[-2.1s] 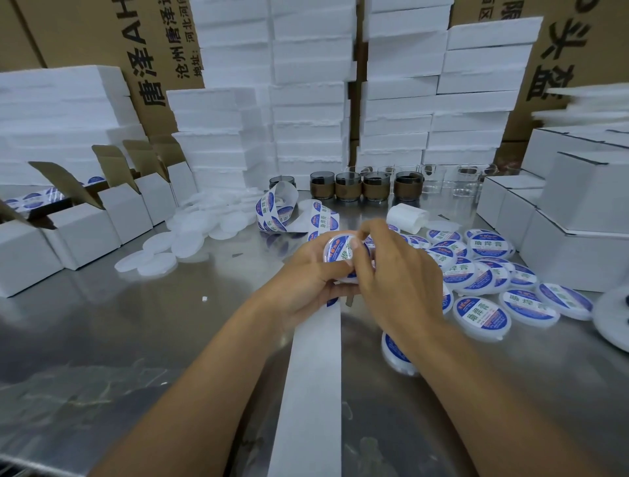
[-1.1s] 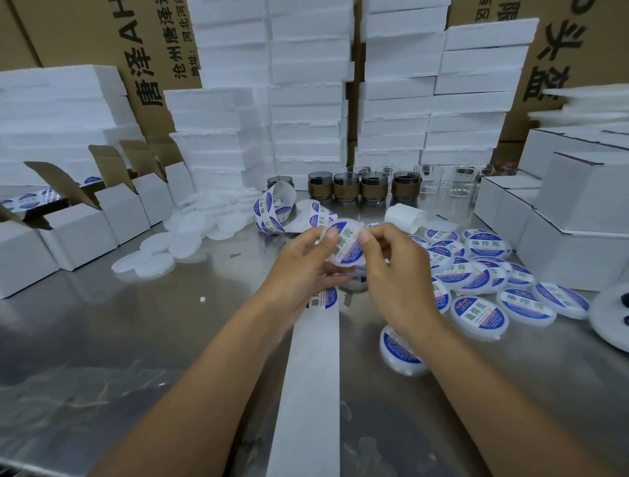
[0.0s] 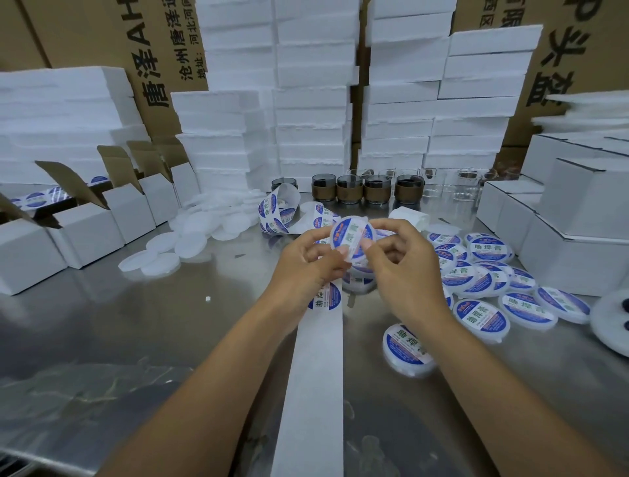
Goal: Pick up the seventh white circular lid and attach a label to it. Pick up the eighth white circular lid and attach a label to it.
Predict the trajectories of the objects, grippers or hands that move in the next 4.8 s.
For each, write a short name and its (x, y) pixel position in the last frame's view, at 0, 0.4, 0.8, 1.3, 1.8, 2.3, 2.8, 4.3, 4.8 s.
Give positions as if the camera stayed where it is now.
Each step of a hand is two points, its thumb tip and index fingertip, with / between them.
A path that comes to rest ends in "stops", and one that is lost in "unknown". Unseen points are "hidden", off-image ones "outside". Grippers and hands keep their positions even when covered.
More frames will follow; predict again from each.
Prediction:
white circular lid with blue label: (352, 239) (410, 255) (400, 255) hidden hidden hidden hidden hidden hidden
white circular lid: hidden hidden hidden (214, 227) (326, 249) (316, 259) (294, 259) (306, 279) (304, 282)
round blue and white label: (325, 296) (325, 296) (325, 296) (325, 296) (325, 296) (325, 296) (325, 296) (336, 258) (333, 266)
long white label backing strip: (319, 344) (319, 344) (319, 344) (319, 344) (319, 344) (319, 344) (319, 344) (337, 325) (337, 327)
left hand: (347, 248)/(343, 228) (291, 236)/(291, 224) (202, 229)/(188, 222) (226, 231)/(195, 214) (345, 267)/(315, 215) (320, 238)/(317, 223) (303, 237)/(305, 229) (317, 245)/(325, 246) (322, 251)/(330, 255)
right hand: (364, 236)/(366, 222) (417, 249)/(427, 234) (392, 249)/(404, 241) (384, 250)/(395, 242) (368, 231)/(362, 229) (331, 252)/(330, 246) (315, 278)/(330, 248) (330, 262)/(335, 233) (339, 257)/(334, 252)

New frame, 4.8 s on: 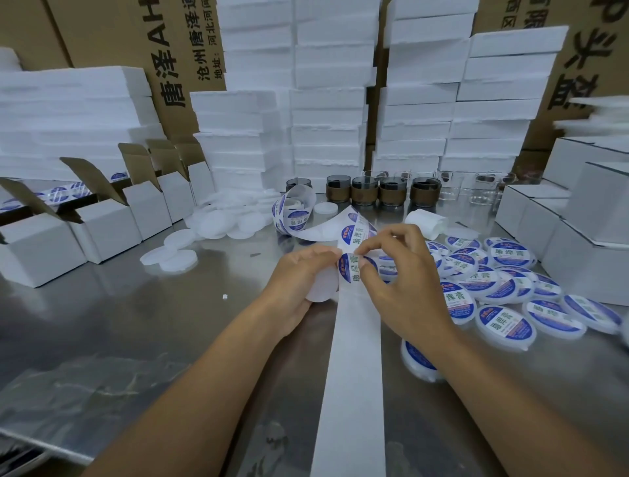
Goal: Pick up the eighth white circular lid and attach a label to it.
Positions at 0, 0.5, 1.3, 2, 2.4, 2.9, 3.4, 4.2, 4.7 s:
white circular lid: (322, 282) (316, 277) (324, 266) (336, 271) (337, 271) (340, 273) (349, 269) (343, 273) (346, 260)
round blue and white label: (352, 268) (358, 268) (337, 247) (336, 270) (337, 270) (340, 272) (349, 269) (343, 273) (346, 260)
long white label backing strip: (357, 329) (362, 332) (334, 356) stops
left hand: (340, 252)/(350, 256) (339, 252)/(339, 257) (302, 216)/(340, 232) (305, 215)/(350, 247) (304, 215)/(350, 245) (312, 214)/(353, 246) (355, 257)/(371, 237) (348, 250)/(364, 238) (347, 243)/(354, 233)
right hand: (359, 258)/(354, 253) (373, 252)/(369, 254) (352, 241)/(354, 237) (335, 255)/(346, 256) (336, 258)/(347, 257) (340, 256)/(352, 260) (357, 248)/(364, 260) (348, 250)/(351, 262) (350, 251)/(358, 247)

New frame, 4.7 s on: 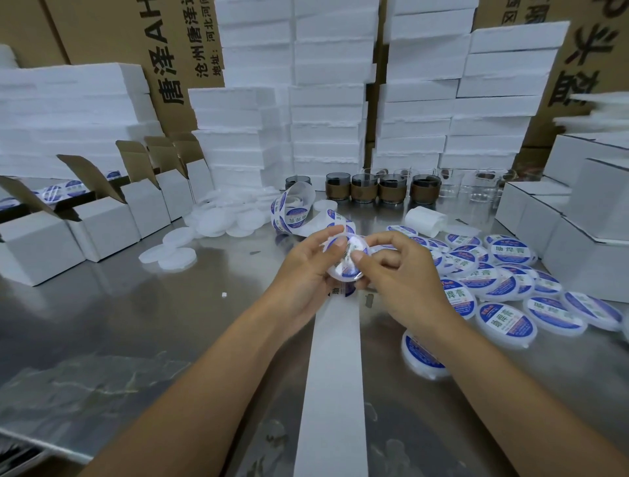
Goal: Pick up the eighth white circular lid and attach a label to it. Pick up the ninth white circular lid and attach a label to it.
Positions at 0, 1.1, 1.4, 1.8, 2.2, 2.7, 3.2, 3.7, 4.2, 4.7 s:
white circular lid: (346, 258) (350, 245) (420, 253) (413, 261) hidden hidden hidden hidden hidden hidden
white circular lid: (177, 260) (177, 260) (177, 260) (177, 260) (186, 259) (227, 255) (257, 248) (353, 252) (338, 259) (293, 257)
round blue and white label: (346, 258) (350, 244) (420, 253) (413, 259) hidden hidden hidden hidden hidden hidden
left hand: (347, 241)/(354, 230) (351, 253)/(349, 237) (336, 249)/(336, 235) (285, 239)/(288, 231) (195, 259)/(192, 255) (231, 255)/(241, 258) (271, 251)/(252, 229) (369, 265)/(353, 216) (333, 231)/(348, 227) (296, 240)/(303, 222)
right hand: (350, 249)/(358, 244) (360, 246)/(372, 239) (418, 239)/(430, 227) (430, 248)/(438, 238) (392, 248)/(391, 239) (388, 251)/(387, 245) (388, 251)/(387, 250) (363, 248)/(364, 235) (348, 254)/(346, 240) (363, 269)/(356, 255)

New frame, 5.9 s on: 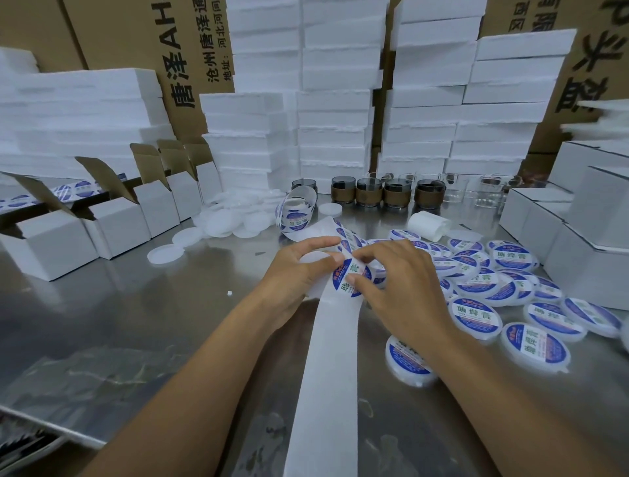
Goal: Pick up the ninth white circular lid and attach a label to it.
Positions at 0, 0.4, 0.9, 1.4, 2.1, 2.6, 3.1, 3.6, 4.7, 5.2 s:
white circular lid: (316, 270) (314, 272) (305, 272) (305, 270) (328, 265) (334, 268) (336, 269) (341, 270) (349, 274) (342, 264)
round blue and white label: (350, 277) (347, 282) (344, 277) (364, 256) (333, 263) (333, 267) (336, 268) (341, 269) (349, 274) (342, 264)
long white label backing strip: (333, 346) (331, 348) (321, 345) (324, 345) (318, 354) stops
left hand: (346, 258)/(346, 241) (344, 257)/(343, 244) (328, 256)/(320, 246) (324, 248)/(318, 246) (302, 219)/(345, 240) (307, 220)/(354, 245) (310, 221)/(357, 244) (320, 222)/(363, 245) (356, 266)/(369, 244) (345, 248)/(358, 233)
right hand: (347, 271)/(352, 248) (353, 266)/(351, 257) (361, 268)/(354, 269) (381, 251)/(376, 249) (341, 257)/(346, 253) (341, 264)/(348, 260) (343, 267)/(352, 264) (344, 264)/(358, 266) (360, 256)/(366, 246) (353, 248)/(354, 263)

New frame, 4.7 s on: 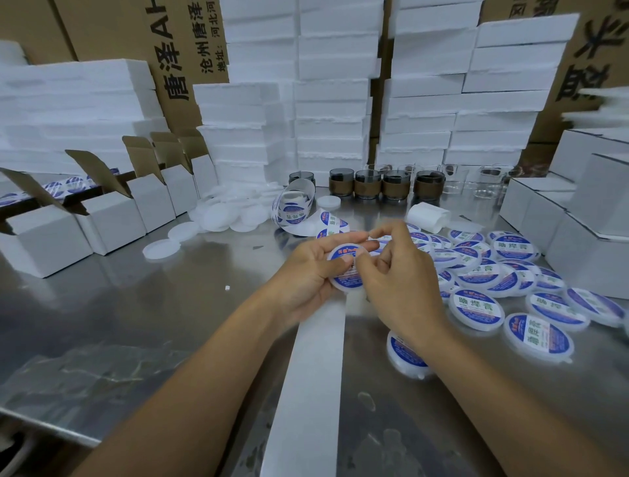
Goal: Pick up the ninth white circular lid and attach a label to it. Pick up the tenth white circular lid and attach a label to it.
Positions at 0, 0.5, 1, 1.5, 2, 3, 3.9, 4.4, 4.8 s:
white circular lid: (349, 267) (341, 257) (336, 256) (354, 241) (357, 242) (357, 241) hidden hidden hidden
white circular lid: (161, 249) (161, 249) (161, 249) (161, 249) (161, 249) (161, 249) (161, 249) (196, 248) (325, 213)
round blue and white label: (349, 267) (341, 257) (336, 256) (354, 240) (357, 241) (357, 240) hidden hidden hidden
left hand: (356, 258)/(369, 236) (344, 240)/(357, 225) (341, 237)/(351, 224) (345, 242)/(346, 230) (360, 255)/(351, 231) (354, 254)/(344, 231) (211, 228)/(211, 227) (194, 242)/(189, 253) (313, 205)/(326, 214)
right hand: (360, 248)/(366, 238) (353, 240)/(354, 255) (333, 261)/(337, 254) (358, 238)/(359, 245) (370, 232)/(366, 240) (369, 238)/(370, 226) (412, 244)/(419, 231) (404, 248)/(407, 238) (393, 243)/(394, 229)

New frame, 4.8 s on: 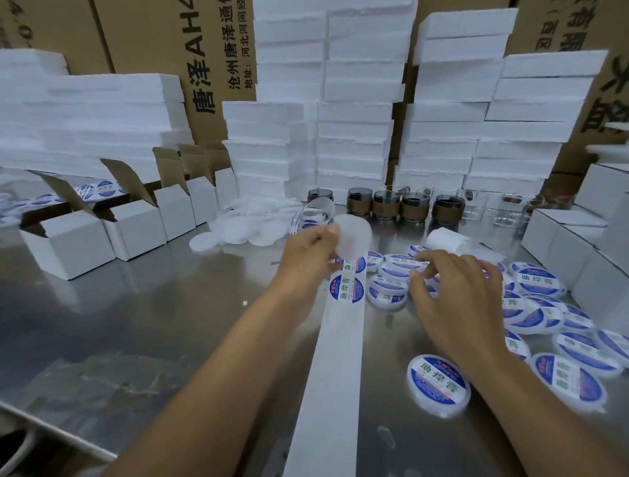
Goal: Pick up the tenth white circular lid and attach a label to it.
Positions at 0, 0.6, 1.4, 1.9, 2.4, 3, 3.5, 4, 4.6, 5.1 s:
white circular lid: (350, 237) (371, 267) (338, 278) (348, 279) (352, 278) (344, 274) (341, 254) (366, 273) (373, 276) (374, 277)
round blue and white label: (346, 288) (346, 288) (346, 288) (376, 294) (379, 297) (384, 300) (384, 253) (369, 270) (372, 274) (372, 275)
long white label backing strip: (335, 367) (335, 367) (345, 367) (362, 368) (374, 371) (382, 363) (349, 377) stops
left hand: (336, 227)/(349, 237) (355, 243)/(374, 253) (343, 257)/(348, 261) (353, 258)/(365, 262) (359, 256)/(366, 257) (342, 252)/(348, 253) (337, 231)/(354, 229) (338, 236)/(379, 248) (372, 280)/(393, 251) (372, 286)/(394, 254)
right hand: (415, 270)/(416, 256) (379, 268)/(380, 258) (378, 279)/(372, 272) (378, 286)/(380, 265) (381, 287)/(378, 275) (398, 276)/(397, 289) (401, 251)/(396, 251) (371, 263)/(377, 263) (373, 267)/(381, 265) (376, 268)/(383, 266)

